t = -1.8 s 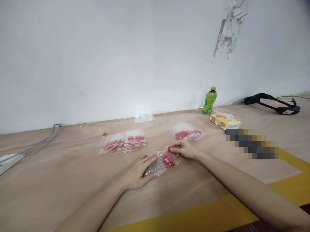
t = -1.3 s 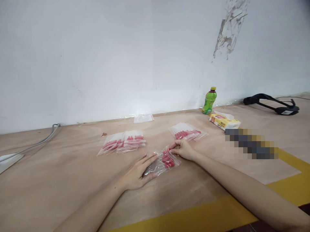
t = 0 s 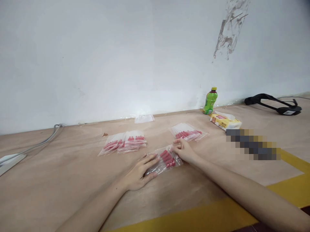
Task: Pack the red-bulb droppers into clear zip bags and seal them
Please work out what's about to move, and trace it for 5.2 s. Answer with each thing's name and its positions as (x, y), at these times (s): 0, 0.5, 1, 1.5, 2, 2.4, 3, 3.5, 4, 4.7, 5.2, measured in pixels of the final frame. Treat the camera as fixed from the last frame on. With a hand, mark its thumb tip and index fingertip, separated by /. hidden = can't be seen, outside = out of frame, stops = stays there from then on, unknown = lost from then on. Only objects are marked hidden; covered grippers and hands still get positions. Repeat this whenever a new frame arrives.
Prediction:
clear zip bag of red-bulb droppers: (164, 160) (168, 153) (165, 147) (163, 146) (163, 145) (162, 144) (162, 142) (161, 141) (162, 142) (157, 140) (145, 138)
pile of zip bags of droppers: (124, 143) (124, 143) (124, 143) (124, 143) (124, 143) (124, 143) (124, 143) (124, 143) (124, 143) (121, 143) (102, 147)
left hand: (156, 174)/(162, 159) (158, 152)/(164, 145) (165, 160)/(162, 159) (162, 159)/(161, 158) (156, 156)/(158, 156) (156, 154)/(156, 155) (168, 151)/(168, 152) (169, 150)/(167, 152) (157, 150)/(156, 152) (144, 143)/(143, 141) (131, 147)/(132, 138)
right hand: (170, 147)/(170, 145) (177, 152)/(179, 150) (172, 158)/(168, 151) (167, 157)/(167, 151) (176, 152)/(175, 153) (174, 149)/(175, 151) (171, 149)/(173, 150) (172, 148)/(174, 151) (174, 147)/(175, 150) (163, 145)/(155, 143) (158, 147)/(154, 139)

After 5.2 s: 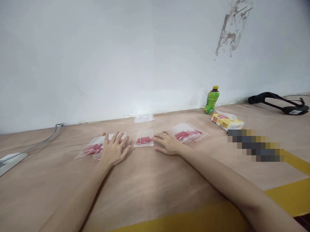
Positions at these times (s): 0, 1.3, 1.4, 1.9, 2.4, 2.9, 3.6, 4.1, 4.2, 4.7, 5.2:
clear zip bag of red-bulb droppers: (144, 138) (138, 138) (138, 138) (138, 138) (138, 138) (138, 138) (138, 138) (138, 138) (138, 138) hidden hidden
clear zip bag of red-bulb droppers: hidden (163, 137) (162, 139) (161, 140) (160, 139) (160, 138) (161, 139) (155, 134) (148, 133) (141, 137) (140, 137)
clear zip bag of red-bulb droppers: hidden (177, 134) (176, 134) (176, 133) (176, 133) (176, 133) (176, 133) (175, 134) (173, 135) (160, 138) (161, 137)
left hand: (130, 146)/(131, 138) (158, 147)/(159, 148) (157, 149)/(157, 150) (156, 150)/(158, 151) (166, 147)/(168, 147) (164, 146)/(164, 147) (156, 147)/(154, 150) (145, 138)/(148, 139) (140, 139)/(143, 140) (149, 150)/(151, 143) (159, 145)/(159, 147)
right hand: (157, 147)/(153, 139) (180, 144)/(177, 137) (175, 148)/(173, 139) (173, 144)/(172, 146) (170, 145)/(170, 147) (171, 145)/(170, 147) (173, 145)/(172, 147) (175, 147)/(173, 137) (173, 148)/(170, 139) (168, 148)/(164, 136) (175, 143)/(170, 141)

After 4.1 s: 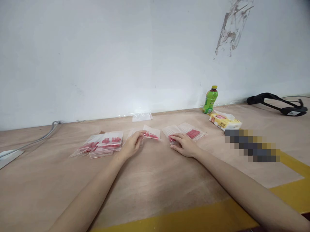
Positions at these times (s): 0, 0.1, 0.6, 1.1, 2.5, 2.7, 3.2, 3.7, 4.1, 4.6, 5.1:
clear zip bag of red-bulb droppers: (152, 133) (146, 132) (137, 136) (137, 136) (137, 136) (137, 136) hidden hidden hidden hidden hidden
clear zip bag of red-bulb droppers: (172, 133) (170, 134) (157, 137) (158, 136) (162, 136) (162, 135) (150, 132) (142, 135) stops
clear zip bag of red-bulb droppers: (192, 132) (192, 132) (192, 132) (192, 132) (192, 132) (192, 132) (183, 132) (165, 136) stops
left hand: (142, 137)/(144, 138) (137, 137)/(140, 139) (146, 149)/(148, 142) (156, 144)/(156, 146) (156, 142)/(156, 145) (155, 140)/(157, 142) (143, 136)/(146, 136) (159, 149)/(160, 145) (165, 143)/(166, 145) (172, 145)/(172, 142) (173, 142)/(172, 143)
right hand: (172, 146)/(170, 136) (170, 147)/(167, 138) (165, 147)/(161, 135) (172, 143)/(167, 140) (176, 140)/(174, 142) (175, 141)/(174, 141) (175, 139)/(177, 134) (169, 146)/(169, 133) (181, 143)/(174, 135) (178, 140)/(176, 142) (176, 140)/(176, 142)

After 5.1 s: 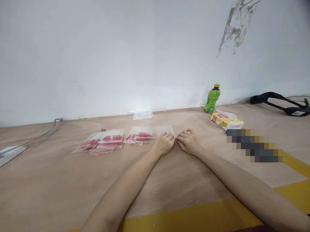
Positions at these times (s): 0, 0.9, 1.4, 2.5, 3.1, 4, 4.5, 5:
clear zip bag of red-bulb droppers: (165, 133) (169, 133) (176, 134) (198, 130) stops
stack of zip bags of droppers: (139, 135) (139, 135) (141, 135) (175, 130) stops
clear zip bag of red-bulb droppers: hidden hidden hidden (114, 135) (146, 135) (151, 137) stops
left hand: (174, 141)/(173, 141) (165, 140)/(163, 140) (141, 146)/(143, 132) (125, 144)/(124, 134) (150, 138)/(153, 134) (150, 146)/(152, 141) (159, 142)/(161, 143) (155, 144)/(156, 144)
right hand: (177, 139)/(176, 141) (184, 136)/(183, 138) (182, 141)/(175, 134) (169, 147)/(168, 140) (164, 142)/(163, 138) (163, 141)/(162, 143) stops

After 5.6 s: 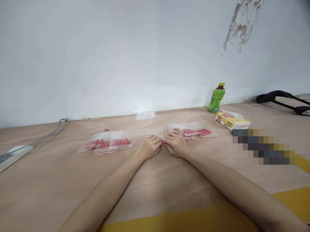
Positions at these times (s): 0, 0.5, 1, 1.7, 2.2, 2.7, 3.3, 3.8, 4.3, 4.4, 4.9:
clear zip bag of red-bulb droppers: (155, 137) (155, 138) (155, 138) (167, 126) (188, 130) (192, 129) stops
clear zip bag of red-bulb droppers: (122, 139) (122, 139) (122, 139) (120, 140) (141, 138) (148, 139) stops
left hand: (162, 144)/(163, 145) (152, 145)/(151, 147) (148, 146)/(145, 148) (131, 141)/(124, 137) (151, 142)/(144, 137) (149, 150)/(151, 142) (151, 149)/(152, 142) (156, 144)/(158, 145) (153, 144)/(155, 144) (150, 145)/(152, 145) (154, 145)/(156, 145)
right hand: (165, 143)/(165, 144) (167, 142)/(166, 144) (167, 142)/(166, 145) (179, 131)/(178, 131) (190, 131)/(193, 133) (159, 148)/(156, 146) (160, 144)/(159, 145) (159, 144)/(158, 144) (160, 142)/(160, 143) (161, 142)/(161, 142) (158, 143)/(158, 144)

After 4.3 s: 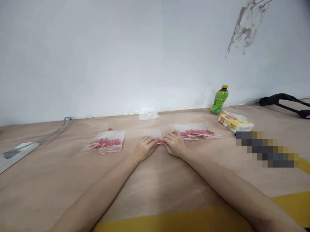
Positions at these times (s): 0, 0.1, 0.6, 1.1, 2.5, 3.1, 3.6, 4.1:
clear zip bag of red-bulb droppers: (153, 137) (153, 137) (152, 137) (152, 137) (174, 132) stops
clear zip bag of red-bulb droppers: hidden hidden hidden hidden hidden (121, 137) (155, 136) (156, 138)
pile of zip bags of droppers: (107, 142) (107, 142) (107, 142) (107, 142) (107, 142) (109, 143) (115, 143) (115, 143)
left hand: (157, 144)/(158, 144) (153, 145)/(155, 145) (157, 145)/(159, 145) (157, 145)/(158, 146) (111, 140)/(108, 138) (121, 133)/(121, 132) (162, 138)/(160, 135) (149, 149)/(148, 138)
right hand: (163, 142)/(163, 143) (164, 142)/(164, 143) (161, 143)/(161, 144) (161, 143)/(160, 145) (180, 136)/(183, 136) (174, 145)/(175, 147) (173, 146)/(173, 147) (161, 145)/(159, 144)

